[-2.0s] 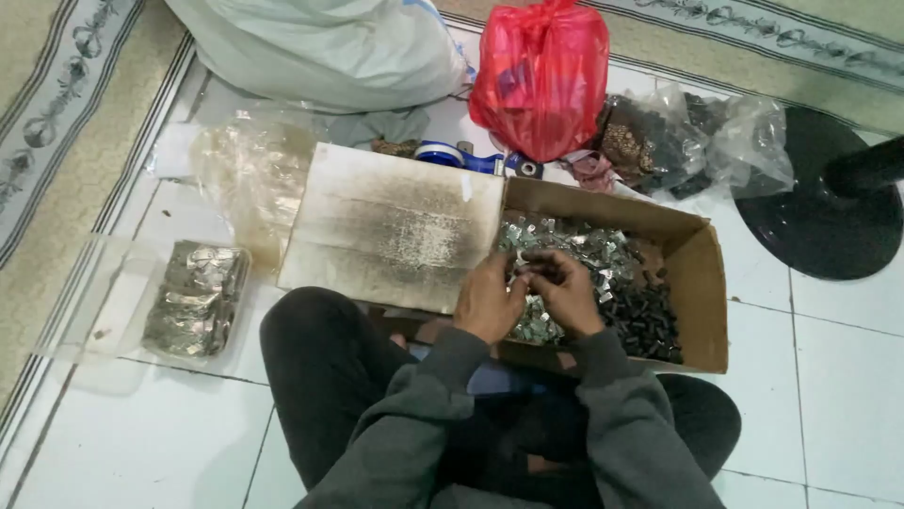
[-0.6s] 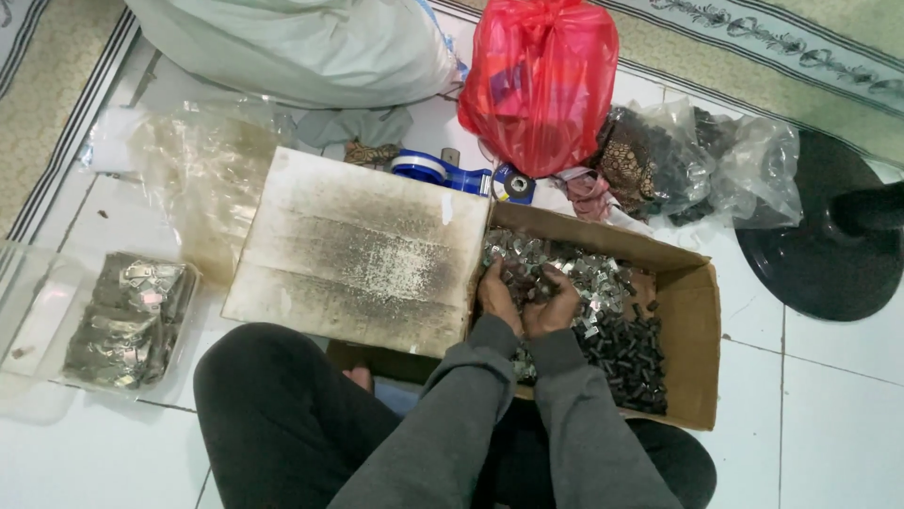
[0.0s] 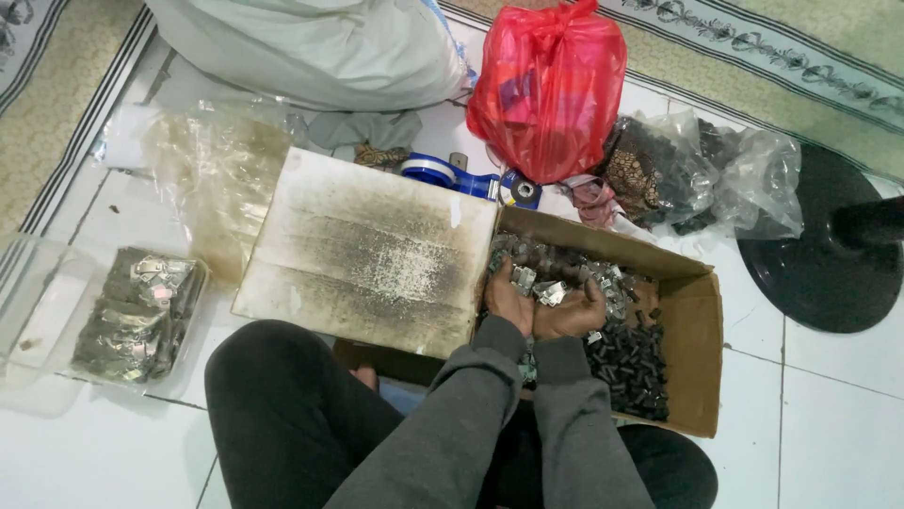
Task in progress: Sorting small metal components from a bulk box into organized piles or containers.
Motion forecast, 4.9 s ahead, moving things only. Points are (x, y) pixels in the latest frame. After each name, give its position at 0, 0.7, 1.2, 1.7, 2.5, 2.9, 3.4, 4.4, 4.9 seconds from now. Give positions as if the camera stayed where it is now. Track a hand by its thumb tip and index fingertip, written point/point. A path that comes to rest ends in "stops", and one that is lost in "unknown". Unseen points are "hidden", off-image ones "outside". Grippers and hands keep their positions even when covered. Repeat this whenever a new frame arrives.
bunch of small metal plates: (544, 288) (539, 283) (408, 241) (401, 244) (384, 255) stops
left hand: (509, 258)/(506, 266) (518, 239)/(519, 232) (373, 218)/(393, 206) (386, 220)/(370, 204) (512, 296)/(501, 292) (489, 275)/(490, 286) (499, 254)/(497, 270) (500, 256)/(497, 266) (490, 269)/(494, 275)
right hand: (591, 277)/(575, 272) (600, 286)/(570, 257) (431, 236)/(425, 213) (381, 254)/(400, 210) (526, 302)/(527, 268) (506, 284)/(514, 273) (555, 279)/(557, 253) (521, 301)/(532, 302) (537, 305)/(555, 294)

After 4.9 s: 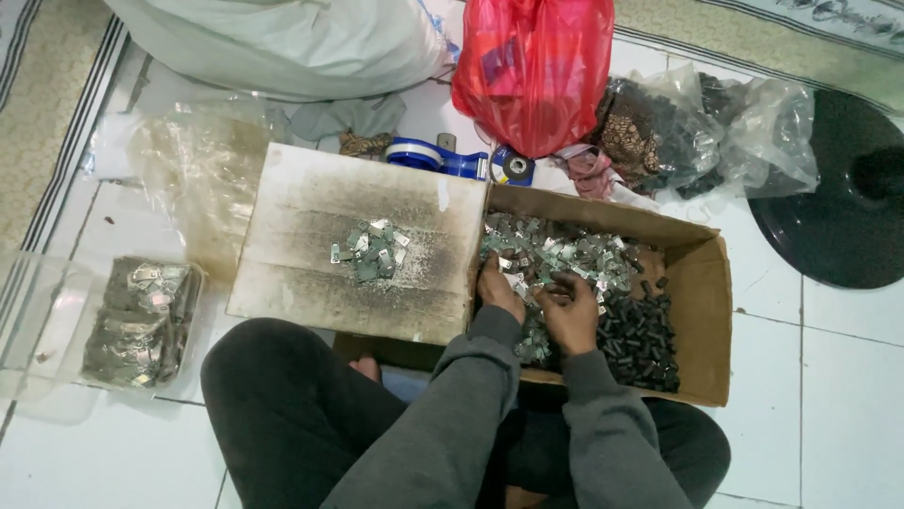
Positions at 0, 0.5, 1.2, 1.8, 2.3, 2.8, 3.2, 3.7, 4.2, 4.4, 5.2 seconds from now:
bunch of small metal plates: hidden hidden hidden hidden hidden (518, 284) (548, 277) (547, 285) (511, 275) (433, 256) hidden
left hand: (488, 256)/(493, 261) (490, 253)/(492, 255) (491, 263)/(491, 266) (521, 238)/(533, 251) (497, 279)/(506, 281) (489, 255)/(492, 273) (526, 238)/(531, 239) (503, 247)/(502, 245) (465, 238)/(466, 234) (400, 226)/(405, 219) (333, 290)/(357, 196)
right hand: (537, 289)/(555, 276) (531, 292)/(535, 288) (544, 281)/(553, 280) (594, 265)/(562, 250) (516, 274)/(523, 238) (538, 271)/(532, 250) (580, 272)/(567, 261) (596, 278)/(585, 266) (563, 284)/(555, 258) (484, 250)/(465, 225) (366, 327)/(377, 212)

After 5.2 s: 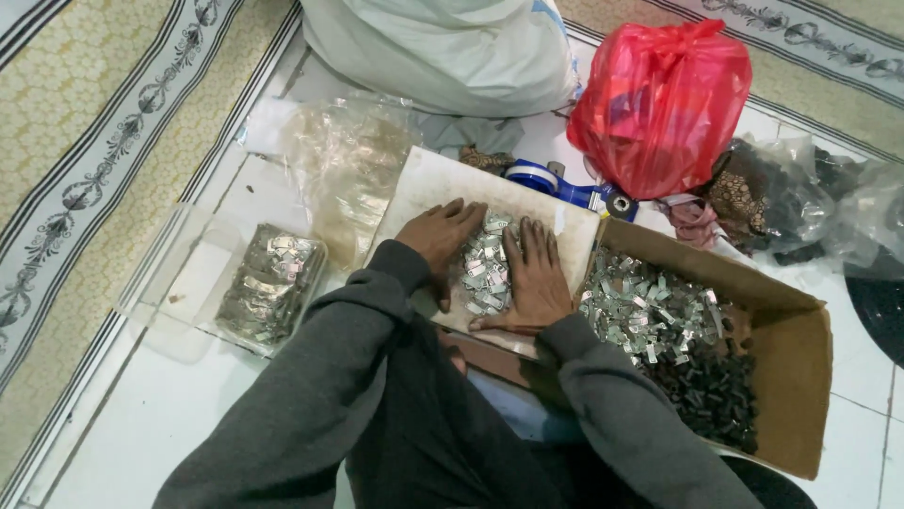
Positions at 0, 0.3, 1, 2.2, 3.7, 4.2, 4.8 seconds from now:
bunch of small metal plates: (486, 266) (480, 251) (475, 253) (475, 253) (475, 253) (475, 253) (482, 248)
bunch of small metal plates: hidden hidden hidden (619, 317) (596, 290) (500, 248) hidden
left hand: (444, 289)/(482, 209) (468, 264)/(482, 216) (600, 342)/(597, 330) (592, 286)/(592, 292) (568, 252)/(592, 249) (463, 212)/(494, 205) (554, 223)/(495, 191)
right hand: (468, 329)/(501, 227) (472, 270)/(484, 223) (627, 297)/(630, 282) (641, 313)/(648, 296) (648, 296)/(638, 268) (539, 250)/(527, 222) (627, 264)/(632, 237)

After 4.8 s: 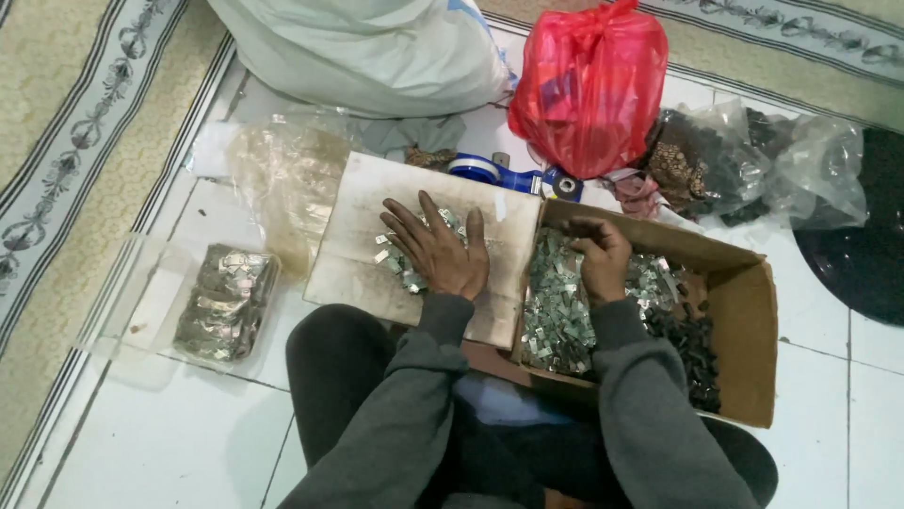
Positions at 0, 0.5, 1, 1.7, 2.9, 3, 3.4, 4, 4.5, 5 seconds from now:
bunch of small metal plates: (425, 247) (418, 255) (418, 255) (418, 255) (418, 255) (418, 255) (451, 253) (444, 263) (429, 251) (436, 240)
bunch of small metal plates: hidden hidden (547, 291) (593, 294) (464, 239) (454, 230) hidden hidden hidden hidden
left hand: (479, 215)/(418, 191) (548, 317)/(547, 322) (520, 298)/(534, 311) (546, 266)/(571, 257) (427, 210)/(449, 206) (412, 201)/(439, 198) (398, 198)/(424, 198) (421, 227)/(424, 214) (407, 300)/(406, 189) (425, 252)/(435, 210)
right hand: (568, 246)/(569, 219) (535, 303)/(541, 266) (553, 302)/(549, 294) (651, 302)/(620, 282) (516, 229)/(500, 218) (494, 222)/(479, 210) (477, 233)/(457, 213) (423, 340)/(451, 240) (413, 295)/(419, 199) (428, 240)/(425, 218)

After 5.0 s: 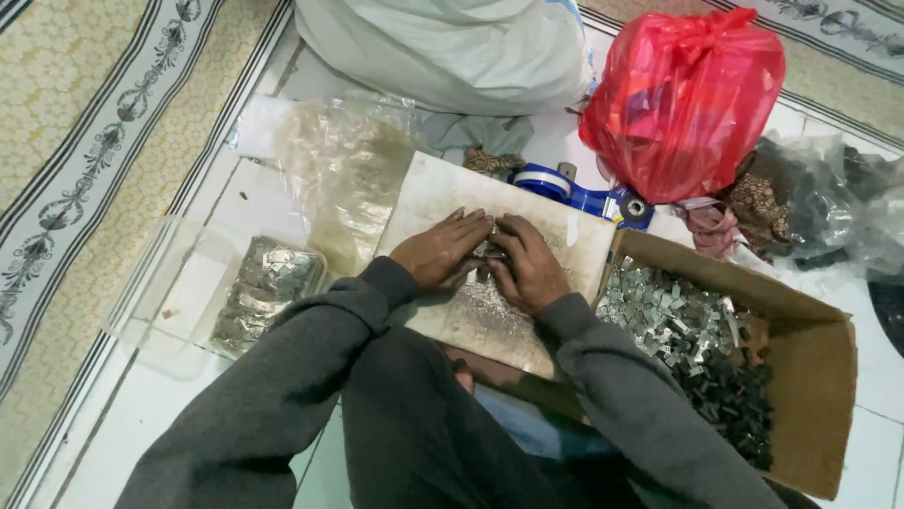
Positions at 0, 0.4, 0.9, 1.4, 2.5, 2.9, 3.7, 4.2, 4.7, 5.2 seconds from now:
bunch of small metal plates: (484, 252) (471, 261) (465, 259) (465, 259) (465, 259) (465, 259) (465, 259) (465, 259) (488, 261) (488, 260)
bunch of small metal plates: hidden hidden hidden hidden (650, 329) (660, 336) (558, 290) (533, 297) hidden hidden
left hand: (481, 271)/(498, 228) (484, 307)/(501, 220) (618, 366)/(609, 337) (608, 357)/(581, 320) (626, 297)/(615, 296) (616, 296)/(643, 298) (543, 251)/(563, 250) (510, 243)/(525, 239) (536, 346)/(530, 307) (541, 338)/(527, 307)
right hand: (489, 261)/(489, 237) (490, 265)/(496, 241) (621, 313)/(629, 281) (595, 324)/(595, 304) (694, 327)/(675, 311) (749, 356)/(702, 323) (597, 279)/(567, 258) (568, 292)/(576, 244) (543, 319)/(557, 263) (540, 313)/(560, 267)

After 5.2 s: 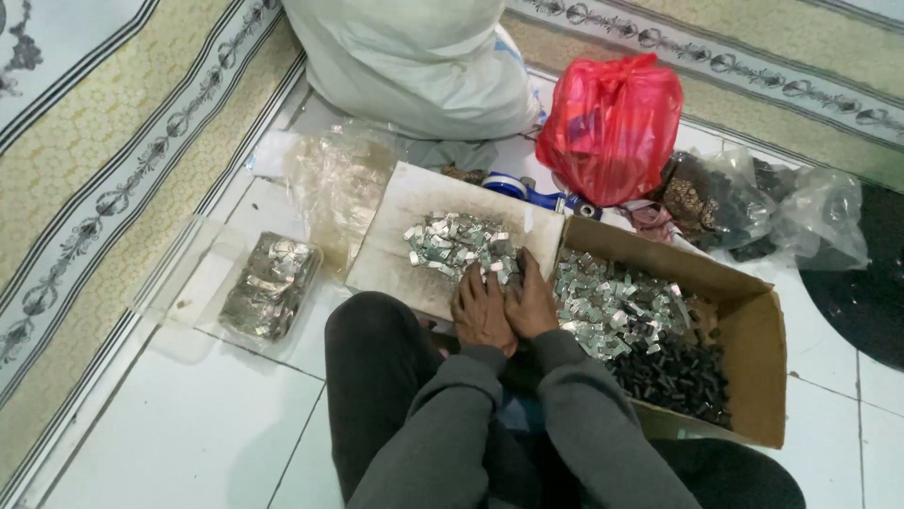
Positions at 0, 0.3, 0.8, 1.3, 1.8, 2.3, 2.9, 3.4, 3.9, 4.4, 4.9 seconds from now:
clear plastic bag: hidden hidden hidden hidden hidden hidden (390, 165) (359, 166) (474, 136) (486, 248) (491, 264)
left hand: (508, 302)/(494, 274) (515, 286)/(493, 271) (515, 295)/(494, 272) (513, 292)/(493, 274) (503, 288)/(498, 262) (417, 215)/(407, 206) (402, 212)/(386, 201) (388, 194)/(339, 171) (448, 188)/(445, 190) (456, 233)/(451, 228) (443, 221)/(416, 222)
right hand: (508, 287)/(523, 246) (508, 288)/(521, 247) (508, 290)/(522, 248) (510, 292)/(525, 250) (510, 282)/(525, 250) (424, 186)/(427, 177) (405, 161)/(425, 149) (383, 171)/(381, 157) (531, 142)/(525, 113) (528, 301)/(530, 287) (556, 309)/(552, 308)

